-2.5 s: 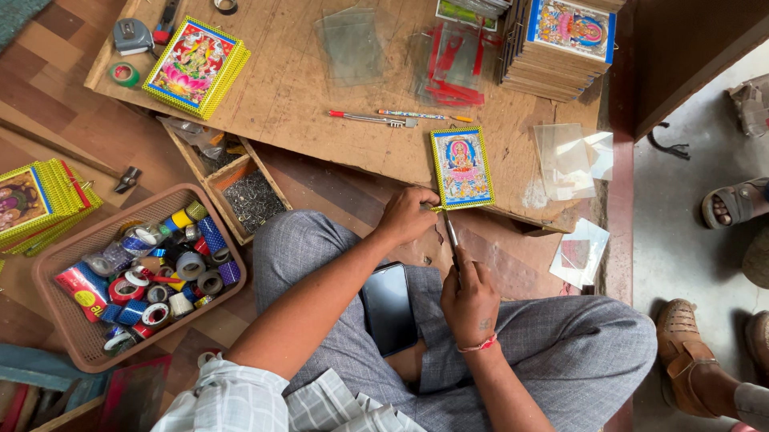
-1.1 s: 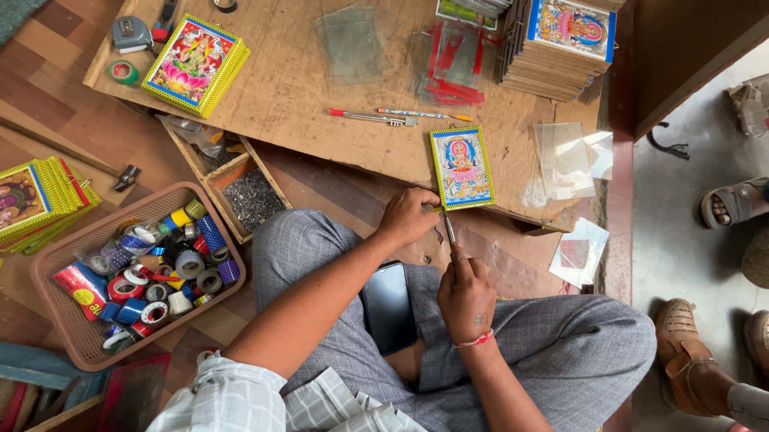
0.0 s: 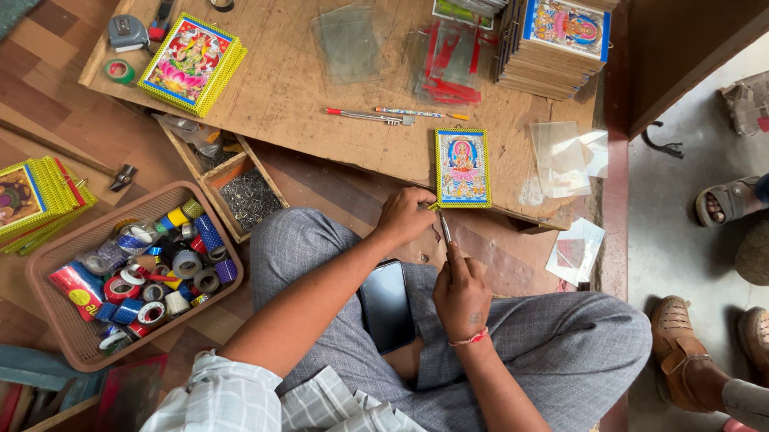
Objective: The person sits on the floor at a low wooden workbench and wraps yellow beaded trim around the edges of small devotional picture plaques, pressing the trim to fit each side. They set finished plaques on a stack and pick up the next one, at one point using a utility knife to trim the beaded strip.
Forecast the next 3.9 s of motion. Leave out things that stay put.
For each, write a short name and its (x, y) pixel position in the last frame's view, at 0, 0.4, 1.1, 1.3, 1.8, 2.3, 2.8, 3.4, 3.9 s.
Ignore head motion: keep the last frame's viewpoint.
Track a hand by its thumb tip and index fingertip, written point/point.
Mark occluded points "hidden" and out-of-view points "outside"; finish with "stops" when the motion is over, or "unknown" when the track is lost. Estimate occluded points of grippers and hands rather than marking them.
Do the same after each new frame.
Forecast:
yellow-trimmed deity plaque: (461, 168) (461, 168) (461, 168) (461, 168) (466, 174) (477, 167) (451, 169) stops
utility knife with red end: (448, 242) (445, 243) (443, 260) (433, 262) stops
left hand: (431, 213)/(432, 198) (432, 212)/(432, 197) (426, 217)/(431, 190) (420, 216)/(427, 184) (396, 153)/(384, 112) (458, 179)/(450, 138) (439, 177)/(438, 158) (447, 174)/(441, 164) (445, 173)/(434, 170)
right hand: (448, 263)/(452, 242) (443, 261)/(449, 240) (444, 277)/(449, 257) (440, 273)/(444, 257) (457, 198)/(454, 201) (497, 182)/(506, 164) (478, 186)/(482, 171) (481, 164)/(482, 163) (510, 163)/(514, 157)

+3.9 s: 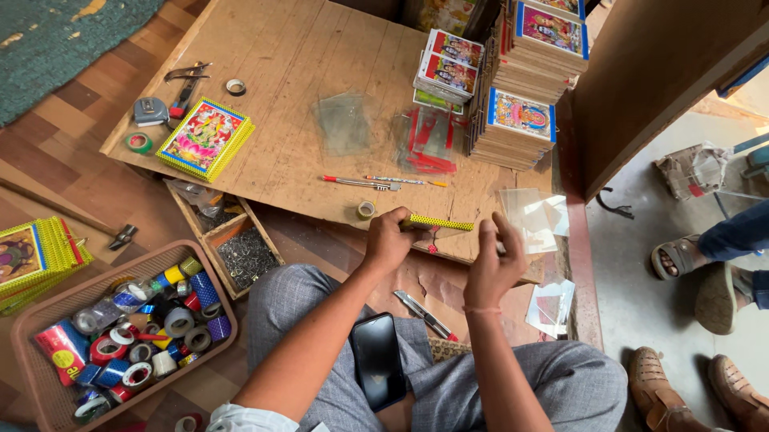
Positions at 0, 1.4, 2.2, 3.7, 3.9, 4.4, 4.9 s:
yellow-trimmed deity plaque: (437, 226) (430, 226) (429, 220) (433, 288) (435, 291) (453, 308) (444, 298)
left hand: (428, 232)/(418, 229) (422, 233)/(416, 228) (414, 224)/(413, 216) (427, 223)/(419, 229) (431, 225)/(425, 230) (430, 230)/(447, 244) (430, 266)/(460, 263)
right hand: (485, 223)/(489, 217) (470, 225)/(462, 214) (429, 213)/(453, 207) (433, 243)/(436, 239) (450, 252)/(445, 249) (499, 259)/(485, 258) (437, 282)/(464, 248)

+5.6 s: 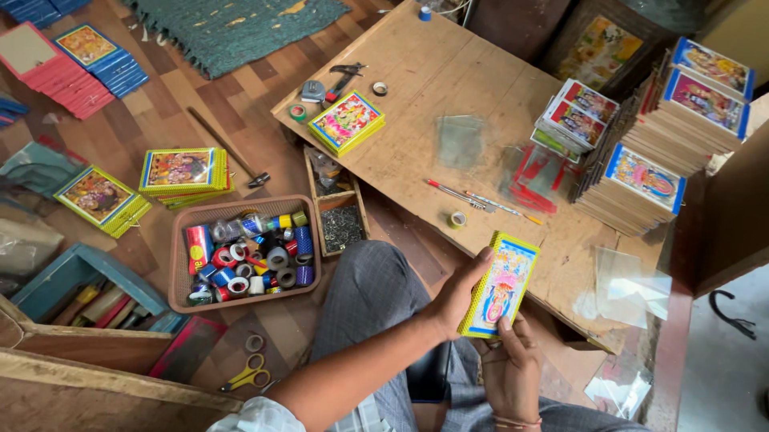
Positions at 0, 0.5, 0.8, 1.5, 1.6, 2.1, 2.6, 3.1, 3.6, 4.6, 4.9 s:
yellow-trimmed deity plaque: (500, 286) (493, 254) (434, 162) (347, 120) stops
blue-edged deity plaque: (645, 178) (645, 178) (645, 178) (645, 178) (645, 178) (645, 178) (629, 182) (637, 193) (505, 261) (502, 261) (498, 260)
left hand: (485, 255)/(516, 267) (521, 297)/(484, 232) (438, 204)/(413, 153) (342, 156)/(331, 115) (340, 157)/(326, 103) (532, 183)/(527, 161) (571, 186)/(564, 179) (577, 192)/(564, 184) (457, 268)/(452, 262) (428, 164)/(410, 156) (421, 144)/(419, 141)
right hand: (506, 321)/(496, 303) (479, 308)/(497, 291) (488, 319)/(501, 295) (532, 314)/(535, 303) (539, 303)/(541, 291) (541, 280)/(544, 272) (550, 268)/(548, 262) (617, 283)/(612, 278) (514, 292)/(536, 291) (498, 287)/(515, 274) (501, 267)/(517, 259)

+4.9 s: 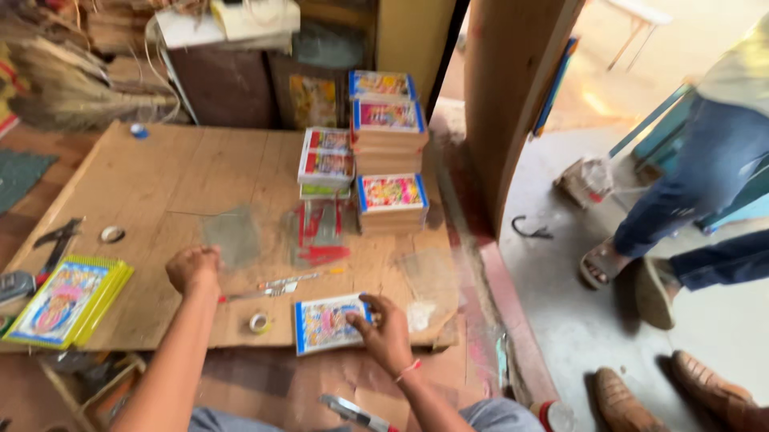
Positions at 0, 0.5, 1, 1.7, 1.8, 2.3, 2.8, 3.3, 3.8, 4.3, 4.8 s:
clear rectangular cover sheet: (228, 240) (357, 294) hidden hidden hidden hidden hidden hidden hidden hidden (339, 358)
left hand: (219, 246)/(215, 245) (346, 281)/(331, 267) (353, 327)/(372, 308) (358, 327)/(381, 334) (336, 318)/(359, 323) (346, 309)/(366, 319) (337, 316)/(358, 321) (335, 312)/(354, 309) (329, 310)/(350, 316) (315, 310)/(335, 300) (283, 322)/(289, 290)
right hand: (351, 317)/(363, 298) (389, 306)/(384, 296) (358, 352)/(369, 299) (359, 327)/(370, 278) (339, 382)/(350, 328) (362, 349)/(367, 318) outside/(323, 399) (352, 358)/(355, 323) outside/(324, 393) outside/(332, 376) (372, 405)/(367, 387)

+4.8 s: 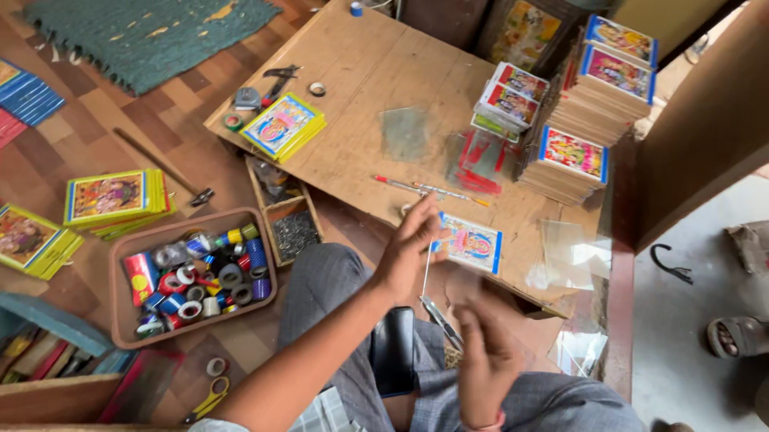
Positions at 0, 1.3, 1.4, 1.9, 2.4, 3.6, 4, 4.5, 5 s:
clear rectangular cover sheet: (454, 274) (442, 272) (441, 272) (435, 270) (430, 268) (425, 277) (465, 247) stops
left hand: (428, 219)/(431, 198) (424, 221)/(463, 230) (444, 242)/(482, 249) (422, 237)/(466, 242) (403, 218)/(452, 227) (402, 220)/(443, 222) (440, 257)/(434, 226) (430, 270)/(431, 233) (424, 266)/(431, 250)
right hand: (465, 324)/(464, 309) (353, 384)/(418, 301) (413, 308)/(464, 259) (383, 338)/(438, 267) (399, 369)/(445, 325) (413, 345)/(437, 316) (508, 275)/(507, 267) (487, 286)/(500, 275) (486, 284)/(487, 274)

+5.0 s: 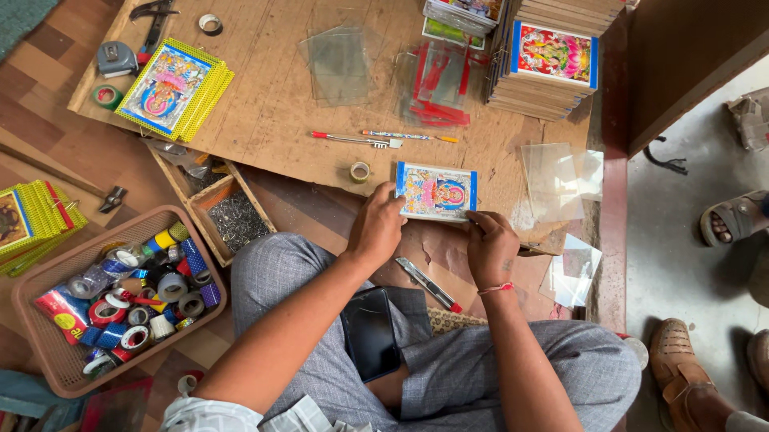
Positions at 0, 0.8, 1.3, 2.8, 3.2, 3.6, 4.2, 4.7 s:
roll of yellow patterned trim: (359, 172) (359, 172) (359, 172) (422, 236) (375, 224) (376, 218) stops
left hand: (400, 218)/(404, 199) (404, 215)/(403, 199) (384, 206)/(378, 191) (430, 243)/(416, 239) (395, 225)/(371, 231) (396, 223)/(386, 216) stops
right hand: (469, 224)/(469, 213) (472, 218)/(470, 204) (473, 214)/(472, 201) (437, 236)/(434, 235) (470, 227)/(473, 230) (474, 227)/(475, 230) (477, 227)/(477, 236) (479, 222)/(482, 232)

